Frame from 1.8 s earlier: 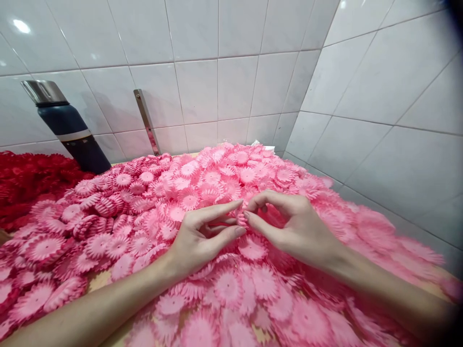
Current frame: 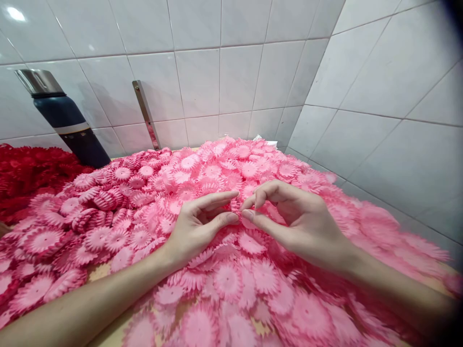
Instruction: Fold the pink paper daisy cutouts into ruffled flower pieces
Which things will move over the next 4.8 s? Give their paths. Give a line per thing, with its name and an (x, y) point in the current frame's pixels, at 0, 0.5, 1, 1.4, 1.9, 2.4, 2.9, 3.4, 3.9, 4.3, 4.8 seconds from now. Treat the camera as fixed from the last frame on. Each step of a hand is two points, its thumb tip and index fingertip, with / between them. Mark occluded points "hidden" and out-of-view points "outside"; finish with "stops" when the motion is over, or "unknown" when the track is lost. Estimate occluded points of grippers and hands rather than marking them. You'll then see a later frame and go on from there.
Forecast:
left hand: (241, 218)/(239, 195) (241, 219)/(241, 195) (240, 215)/(240, 196) (241, 219)/(242, 197) (235, 209)/(235, 197) (231, 209)/(230, 192) (238, 219)/(237, 210) (233, 213)/(224, 209) (239, 224)/(243, 212) (232, 208)/(224, 192) (238, 218)/(237, 195)
right hand: (248, 215)/(256, 213) (249, 214)/(259, 214) (253, 212)/(259, 210) (251, 208)/(257, 208) (253, 203)/(261, 202) (258, 200)/(263, 199) (256, 203)/(260, 203) (262, 202)/(255, 201) (251, 206)/(259, 209) (257, 209)/(261, 208) (253, 212)/(249, 207)

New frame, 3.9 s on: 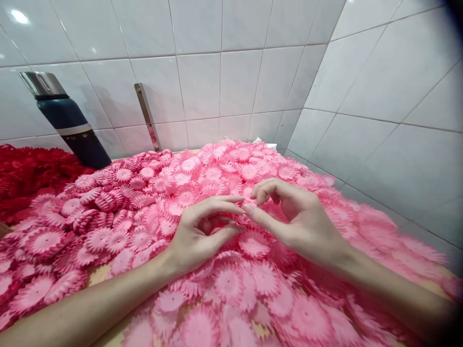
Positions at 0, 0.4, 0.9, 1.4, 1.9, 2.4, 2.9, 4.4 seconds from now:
left hand: (238, 226)/(242, 214) (232, 209)/(223, 193) (238, 220)/(237, 197) (240, 223)/(241, 199) (243, 227)/(247, 207) (241, 219)/(236, 193) (241, 224)/(240, 199) (241, 222)/(239, 199)
right hand: (251, 208)/(259, 211) (256, 211)/(260, 210) (252, 214)/(248, 209) (257, 211)/(246, 212) (251, 212)/(258, 225) (257, 210)/(283, 214) (249, 210)/(276, 217) (247, 217)/(269, 219)

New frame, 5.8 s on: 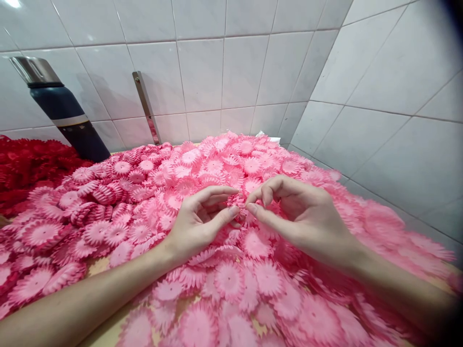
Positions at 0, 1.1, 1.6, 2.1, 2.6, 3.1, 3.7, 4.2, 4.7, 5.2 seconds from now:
small bunch of pink paper daisy cutouts: (239, 202) (239, 203) (239, 205) (240, 202) (237, 202) (234, 201) (241, 204) (231, 197) (240, 205) (240, 207)
left hand: (242, 210)/(240, 195) (239, 207)/(244, 193) (242, 211)/(244, 195) (240, 207)/(241, 194) (229, 204)/(231, 203) (231, 198)/(228, 208) (242, 215)/(245, 218) (229, 196)/(229, 202) (237, 207)/(239, 210) (237, 208)/(239, 208)
right hand: (252, 208)/(269, 211) (253, 205)/(273, 208) (250, 210)/(267, 209) (252, 208)/(270, 208) (254, 202)/(273, 205) (260, 198)/(270, 201) (250, 202)/(260, 204) (261, 187)/(280, 188) (249, 205)/(249, 210) (244, 207)/(249, 210)

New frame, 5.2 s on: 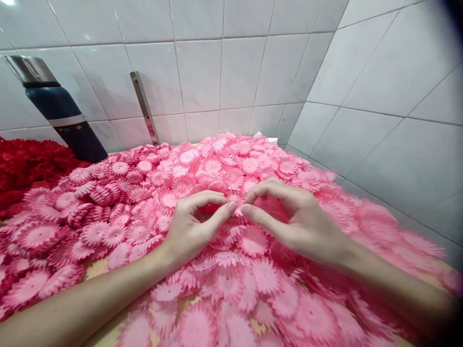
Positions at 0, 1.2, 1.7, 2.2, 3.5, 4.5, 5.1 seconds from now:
left hand: (235, 208)/(236, 207) (243, 218)/(247, 216) (244, 219)/(248, 218) (231, 204)/(236, 214) (237, 212)/(244, 209) (236, 214)/(241, 194) (237, 212)/(238, 194)
right hand: (242, 207)/(246, 210) (245, 209)/(244, 216) (248, 211)/(245, 217) (255, 202)/(256, 210) (247, 206)/(250, 207) (243, 214)/(237, 211) (242, 216)/(239, 211)

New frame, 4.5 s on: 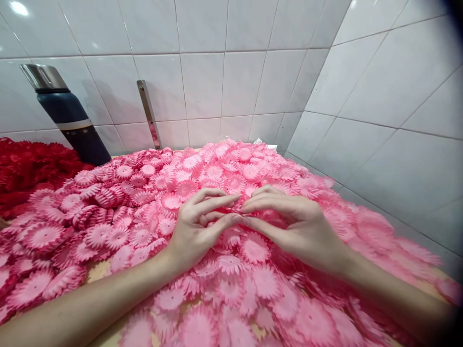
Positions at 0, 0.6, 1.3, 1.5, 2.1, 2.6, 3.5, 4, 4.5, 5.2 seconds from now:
small bunch of pink paper daisy cutouts: (238, 208) (239, 209) (242, 216) (242, 214) (243, 213) (245, 220) (242, 213) (245, 217) (245, 218) (242, 212)
left hand: (238, 219)/(244, 200) (239, 217)/(241, 200) (245, 226)/(246, 207) (245, 226)/(245, 206) (246, 231)/(240, 204) (249, 237)/(255, 211) (242, 224)/(242, 204) (245, 231)/(244, 207) (247, 234)/(246, 208) (241, 223)/(242, 205)
right hand: (246, 219)/(240, 216) (245, 221)/(242, 216) (246, 217)/(248, 214) (248, 218)/(251, 215) (253, 209)/(247, 214) (250, 220)/(253, 226) (248, 221)/(257, 213) (249, 216)/(264, 206) (249, 218)/(264, 207) (252, 210)/(257, 209)

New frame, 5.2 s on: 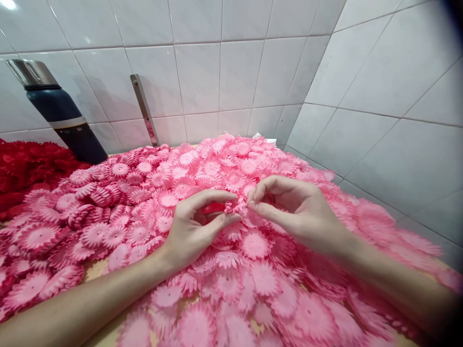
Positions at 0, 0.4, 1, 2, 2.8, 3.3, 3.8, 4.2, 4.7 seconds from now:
small bunch of pink paper daisy cutouts: (239, 207) (239, 212) (239, 212) (238, 205) (241, 210) (238, 208) (232, 211) (233, 212) (216, 195)
left hand: (237, 219)/(239, 200) (240, 224)/(244, 202) (240, 226)/(242, 202) (238, 220)/(237, 198) (241, 225)/(241, 200) (234, 210)/(235, 199) (238, 218)/(238, 203) (223, 202)/(228, 196) (216, 193)/(214, 184)
right hand: (248, 205)/(254, 204) (245, 211)/(240, 214) (243, 216)/(247, 213) (255, 208)/(244, 212) (250, 209)/(250, 214) (251, 215)/(254, 221) (241, 215)/(246, 213) (253, 217)/(248, 224) (262, 216)/(263, 221)

